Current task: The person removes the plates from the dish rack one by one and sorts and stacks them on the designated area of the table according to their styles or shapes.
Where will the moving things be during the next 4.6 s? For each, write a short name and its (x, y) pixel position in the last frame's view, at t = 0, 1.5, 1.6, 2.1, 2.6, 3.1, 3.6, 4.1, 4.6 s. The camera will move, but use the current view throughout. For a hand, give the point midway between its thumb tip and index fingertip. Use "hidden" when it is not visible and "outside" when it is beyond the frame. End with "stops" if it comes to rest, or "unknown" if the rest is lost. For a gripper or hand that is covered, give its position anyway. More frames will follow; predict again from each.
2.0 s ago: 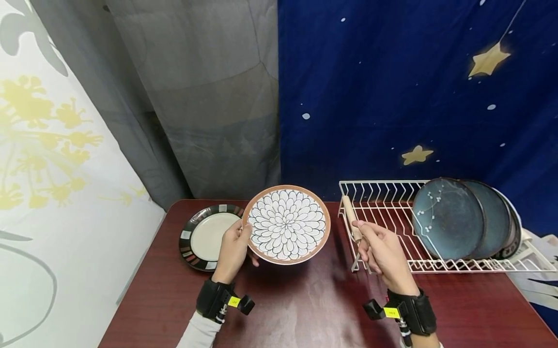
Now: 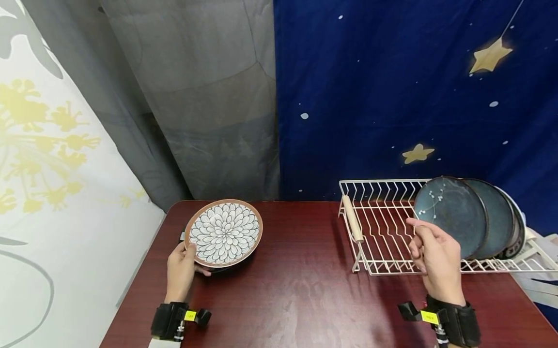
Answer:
left hand: (199, 242) (195, 246) (195, 245) (195, 247) (187, 242) (185, 238) (207, 237) (219, 235) (224, 237)
right hand: (417, 223) (445, 230) (447, 229) (461, 228) (490, 229) (489, 236) (479, 239) stops

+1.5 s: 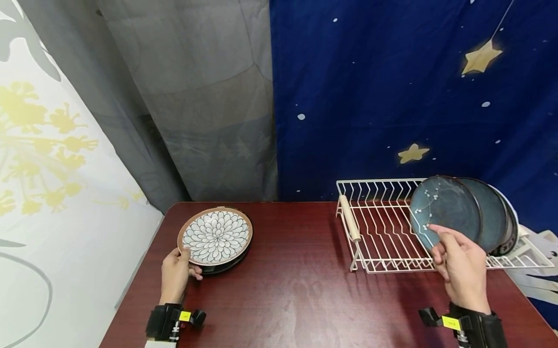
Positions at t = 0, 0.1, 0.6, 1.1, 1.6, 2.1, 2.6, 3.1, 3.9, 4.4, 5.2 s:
blue plate with white blossoms: (446, 217) (446, 217) (446, 217) (446, 217) (446, 217) (445, 217) (444, 217) (443, 216) (453, 206) (444, 211) (399, 214)
left hand: (194, 247) (194, 247) (193, 248) (185, 244) (184, 239) (205, 238) (218, 236) (222, 237) (222, 239) (222, 237) (238, 232)
right hand: (441, 228) (442, 227) (456, 226) (484, 226) (483, 233) (474, 236) (475, 237) (474, 235) (487, 233) (471, 233) (434, 236)

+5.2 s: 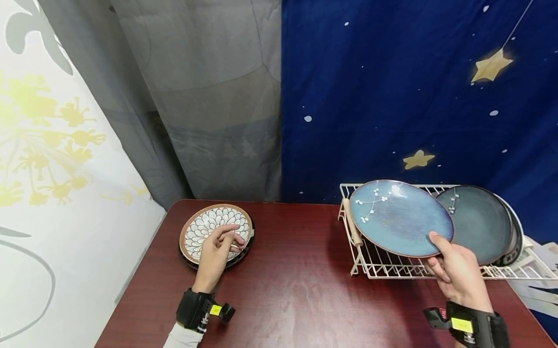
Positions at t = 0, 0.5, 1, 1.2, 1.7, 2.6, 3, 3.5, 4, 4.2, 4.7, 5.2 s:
blue plate with white blossoms: (401, 218) (374, 219) (343, 222) (331, 225) (311, 230) (297, 238) (296, 240) stops
left hand: (240, 230) (253, 226) (269, 222) (273, 220) (278, 223) (269, 234) (271, 238) (272, 241) (272, 241) (272, 242) (264, 237) (274, 239)
right hand: (436, 243) (411, 241) (382, 243) (370, 244) (346, 245) (331, 240) (332, 242) (332, 244) (332, 245) (331, 246) (332, 245) (334, 252)

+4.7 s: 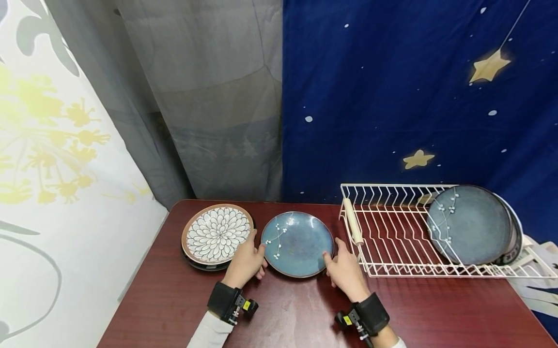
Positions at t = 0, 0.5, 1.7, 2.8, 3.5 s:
blue plate with white blossoms: (469, 225) (469, 225) (468, 224) (468, 224) (481, 219)
right hand: (334, 244) (335, 251) (499, 211) (507, 235) (522, 226)

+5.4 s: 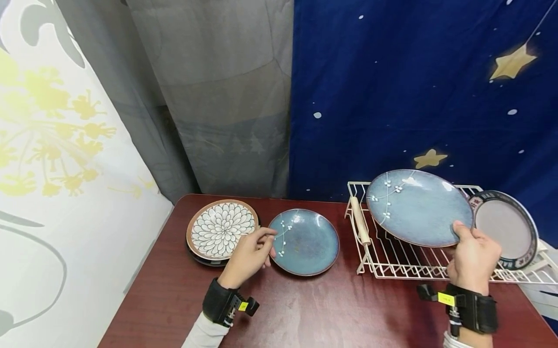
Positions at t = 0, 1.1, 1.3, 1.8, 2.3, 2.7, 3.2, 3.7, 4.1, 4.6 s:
blue plate with white blossoms: hidden (369, 210) (367, 209) (353, 208) (339, 212) (323, 217) (313, 221) (311, 223) (307, 227) (304, 233)
left hand: (282, 235) (285, 235) (285, 233) (286, 225) (286, 214) (285, 214) (280, 218) (280, 220) (278, 222) (276, 228)

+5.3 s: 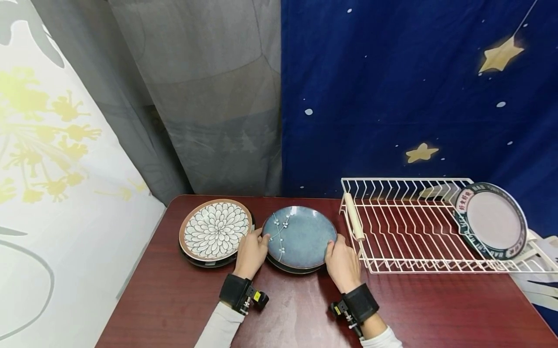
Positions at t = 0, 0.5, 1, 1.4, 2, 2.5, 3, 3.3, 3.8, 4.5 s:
left hand: (271, 231) (271, 231) (268, 233) (268, 231) (281, 227) (287, 229) (290, 230) (294, 232) stops
right hand: (339, 238) (338, 242) (336, 246) (336, 240) (326, 244) (359, 228) (417, 214) (439, 211) (480, 211) (527, 211)

